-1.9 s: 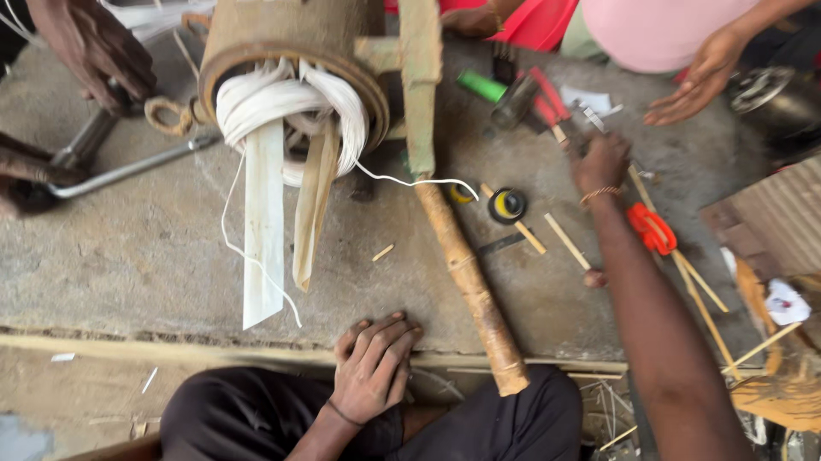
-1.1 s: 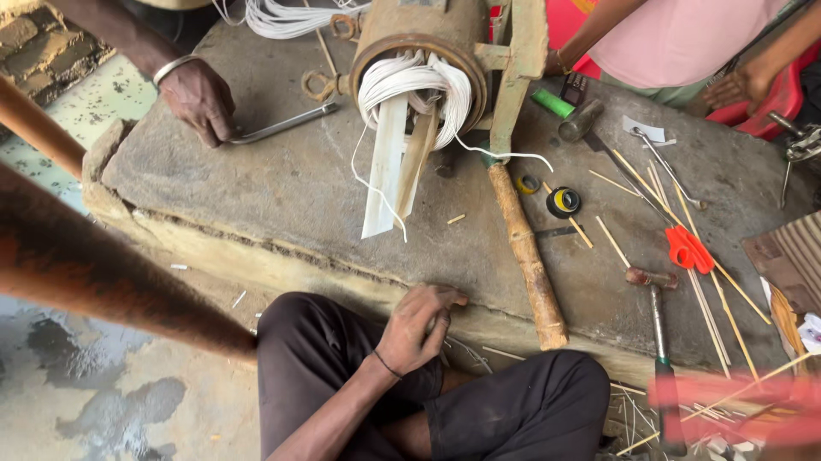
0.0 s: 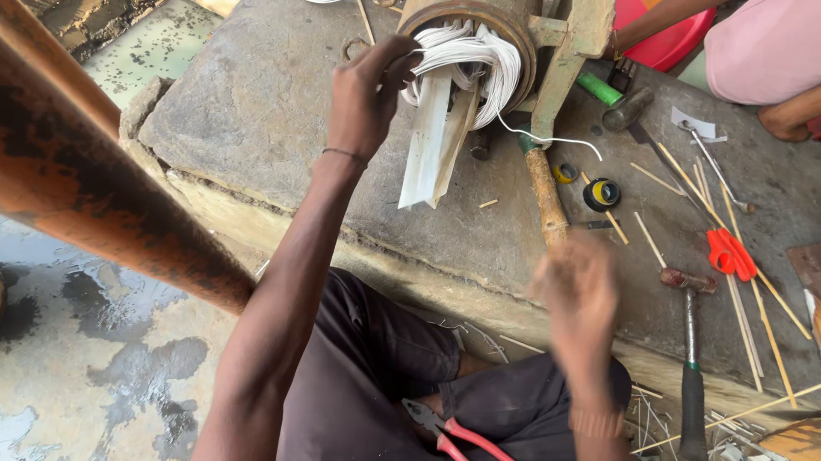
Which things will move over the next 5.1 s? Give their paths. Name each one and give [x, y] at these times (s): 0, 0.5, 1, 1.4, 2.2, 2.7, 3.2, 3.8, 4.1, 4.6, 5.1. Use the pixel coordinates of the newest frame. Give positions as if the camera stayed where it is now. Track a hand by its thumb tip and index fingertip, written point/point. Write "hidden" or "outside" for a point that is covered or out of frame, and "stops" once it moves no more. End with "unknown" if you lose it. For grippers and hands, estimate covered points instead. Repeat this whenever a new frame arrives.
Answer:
white wire end: [413, 54] [470, 36] [437, 28] [426, 20] hidden hidden hidden hidden hidden [413, 83] [512, 122]
white wire end: [546, 140] [516, 18] [501, 33] [509, 31] hidden hidden hidden hidden hidden [522, 70] [522, 70]
left hand: [407, 60]/[414, 49] [433, 48]/[452, 32] [443, 55]/[440, 44] [448, 49]/[441, 36] [414, 60]/[410, 32] [447, 57]/[443, 29] [414, 59]/[413, 44] [425, 62]/[413, 28] [435, 59]/[436, 39] [415, 89]/[415, 75] [491, 150]/[517, 127]
right hand: [543, 275]/[567, 244] [472, 77]/[469, 51] [464, 67]/[449, 52] [467, 56]/[472, 35] [486, 47]/[490, 53] [482, 46]/[484, 45] [490, 52]/[473, 42] [484, 55]/[494, 53] [482, 53]/[492, 51] [492, 168]/[492, 147] [713, 357]/[740, 347]

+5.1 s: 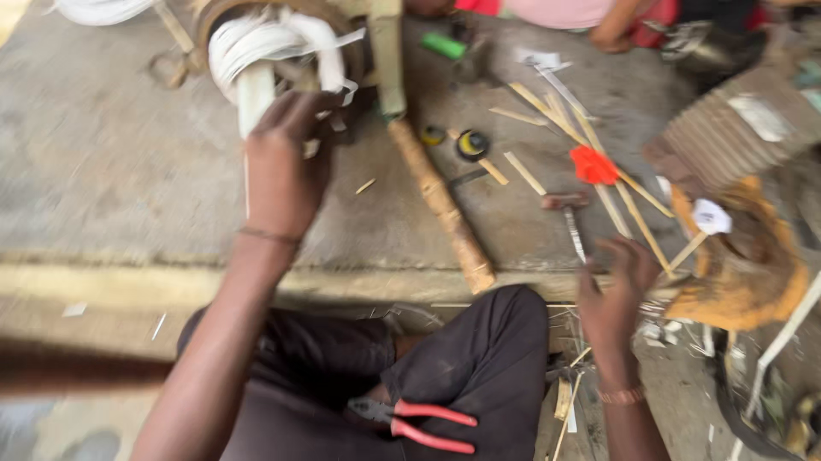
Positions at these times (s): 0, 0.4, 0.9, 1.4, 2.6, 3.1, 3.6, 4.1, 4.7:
red-handled pliers: [400, 417] [400, 414] [381, 235] [349, 145] [283, 97] [315, 133] [397, 278] [396, 274] [323, 150]
white wire end: [336, 100] [316, 129] [288, 105] [277, 119] [180, 54] [195, 64] [358, 159] [346, 194] [346, 194]
white wire end: [331, 42] [331, 42] [331, 42] [331, 42] [331, 42] [331, 42] [331, 42] [331, 51] [290, 70]
left hand: [325, 133]/[337, 104] [316, 124]/[318, 116] [278, 112]/[278, 108] [275, 121]/[275, 113] [174, 45]/[170, 43] [192, 55]/[191, 57] [361, 162]/[352, 146] [292, 66]/[277, 45] [268, 93]/[258, 99]
right hand: [587, 258]/[602, 243] [434, 449]/[425, 414] [401, 294]/[374, 244] [369, 201]/[335, 172] [309, 163]/[294, 160] [328, 200]/[327, 185] [398, 314]/[383, 272] [392, 310]/[382, 266] [329, 203]/[317, 164]

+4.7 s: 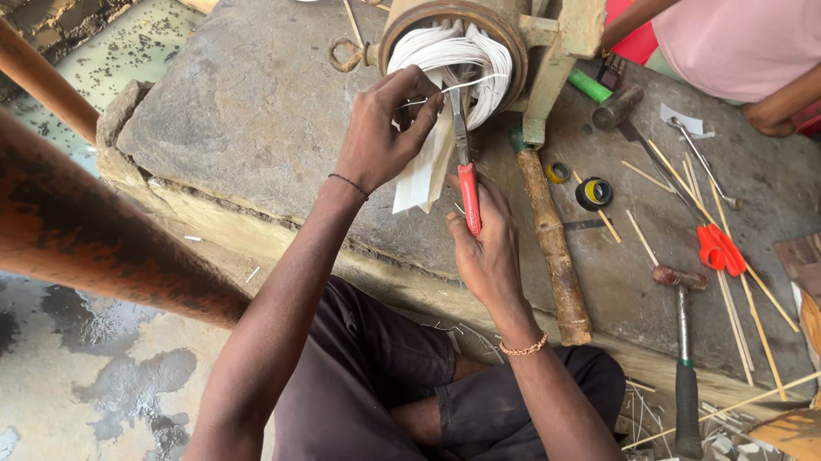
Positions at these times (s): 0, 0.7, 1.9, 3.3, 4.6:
red-handled pliers: [466, 166] [463, 167] [517, 289] [467, 143] [473, 158]
white wire end: [464, 85] [482, 111] [439, 86] [451, 94] [433, 94]
left hand: [439, 101]/[427, 104] [443, 120]/[441, 114] [428, 95]/[428, 93] [449, 125]/[440, 110] [420, 108]/[415, 116]
right hand: [454, 218]/[454, 177] [459, 218]/[453, 195] [514, 338]/[493, 303] [488, 199]/[466, 149] [482, 218]/[460, 162]

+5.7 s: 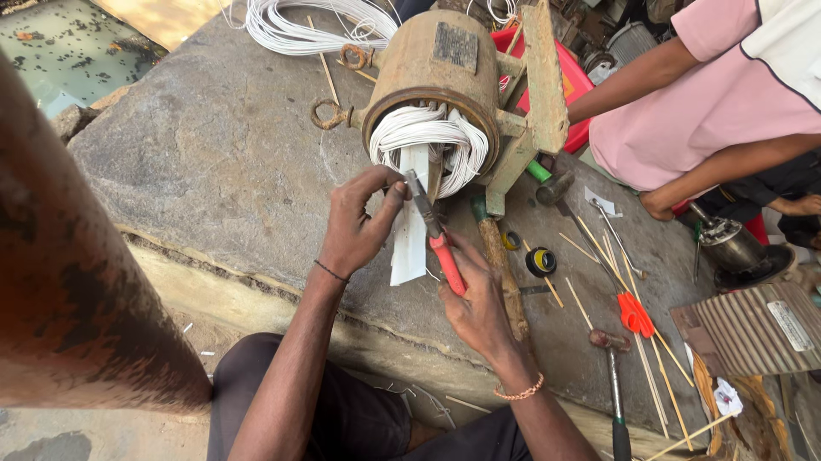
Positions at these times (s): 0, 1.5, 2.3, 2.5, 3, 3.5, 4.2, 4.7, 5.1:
red-handled pliers: [436, 238] [436, 239] [447, 233] [449, 229] [440, 216] [444, 210] [450, 213] [470, 270] [448, 277]
white wire end: [405, 181] [374, 188] [423, 175] [424, 180] [420, 197] [410, 195] hidden hidden hidden
left hand: [398, 184]/[399, 188] [402, 177]/[366, 206] [409, 187]/[412, 188] [412, 191]/[417, 191] [403, 205]/[409, 212] [430, 228]/[412, 208] [403, 179]/[384, 213] [391, 183]/[376, 198] [318, 161]/[320, 171]
right hand: [448, 287]/[437, 237] [437, 287]/[428, 236] [449, 282]/[441, 235] [454, 277]/[446, 230] [461, 242]/[444, 218] [468, 236]/[453, 211] [447, 249]/[438, 208] [461, 301]/[455, 267] [459, 312]/[449, 280]

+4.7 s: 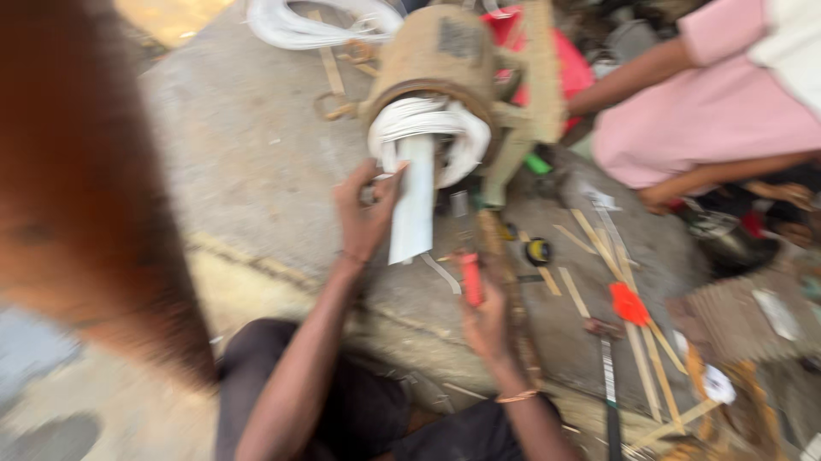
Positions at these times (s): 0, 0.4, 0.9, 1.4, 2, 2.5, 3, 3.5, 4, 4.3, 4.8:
red-handled pliers: [468, 256] [448, 263] [450, 260] [467, 261] [512, 269] [511, 272] [513, 272] [506, 262] [494, 248] [488, 224] [476, 230]
left hand: [393, 171]/[378, 185] [322, 149]/[325, 159] [297, 140]/[279, 133] [453, 223]/[456, 205] [466, 172]/[466, 140] [466, 172]/[466, 163] [439, 166]/[466, 141] [455, 199]/[477, 187] [462, 185]/[477, 171] [459, 181]/[453, 186] [463, 195]/[470, 178]
right hand: [459, 287]/[454, 253] [458, 298]/[448, 266] [455, 294]/[452, 261] [468, 292]/[469, 264] [484, 291]/[486, 277] [484, 294]/[482, 280] [487, 293]/[494, 271] [481, 292]/[495, 256] [472, 290]/[482, 244] [469, 272]/[475, 229] [462, 276]/[458, 241]

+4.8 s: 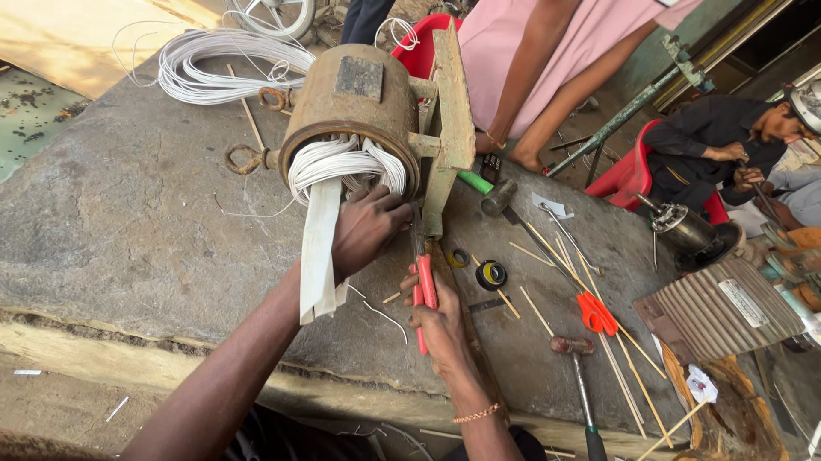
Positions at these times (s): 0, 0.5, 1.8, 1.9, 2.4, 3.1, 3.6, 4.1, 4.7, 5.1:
red-handled pliers: [422, 262] [428, 247] [428, 248] [429, 249] [423, 265] [429, 249] [433, 250] [434, 244] [449, 246] [443, 236]
left hand: [401, 230]/[405, 211] [401, 209]/[407, 207] [413, 238]/[381, 238] [412, 238]/[382, 239] [393, 233]/[389, 223] [378, 225]/[391, 204] [414, 256]/[400, 238] [422, 238]/[383, 234] [408, 215]/[377, 236] [394, 224]/[386, 225]
right hand: [415, 314]/[406, 278] [432, 297]/[423, 257] [448, 282]/[435, 248] [448, 281]/[436, 245] [438, 290]/[428, 257] [438, 286]/[429, 245] [446, 273]/[431, 245] [448, 271]/[433, 240] [444, 274]/[435, 230] [440, 274]/[433, 229]

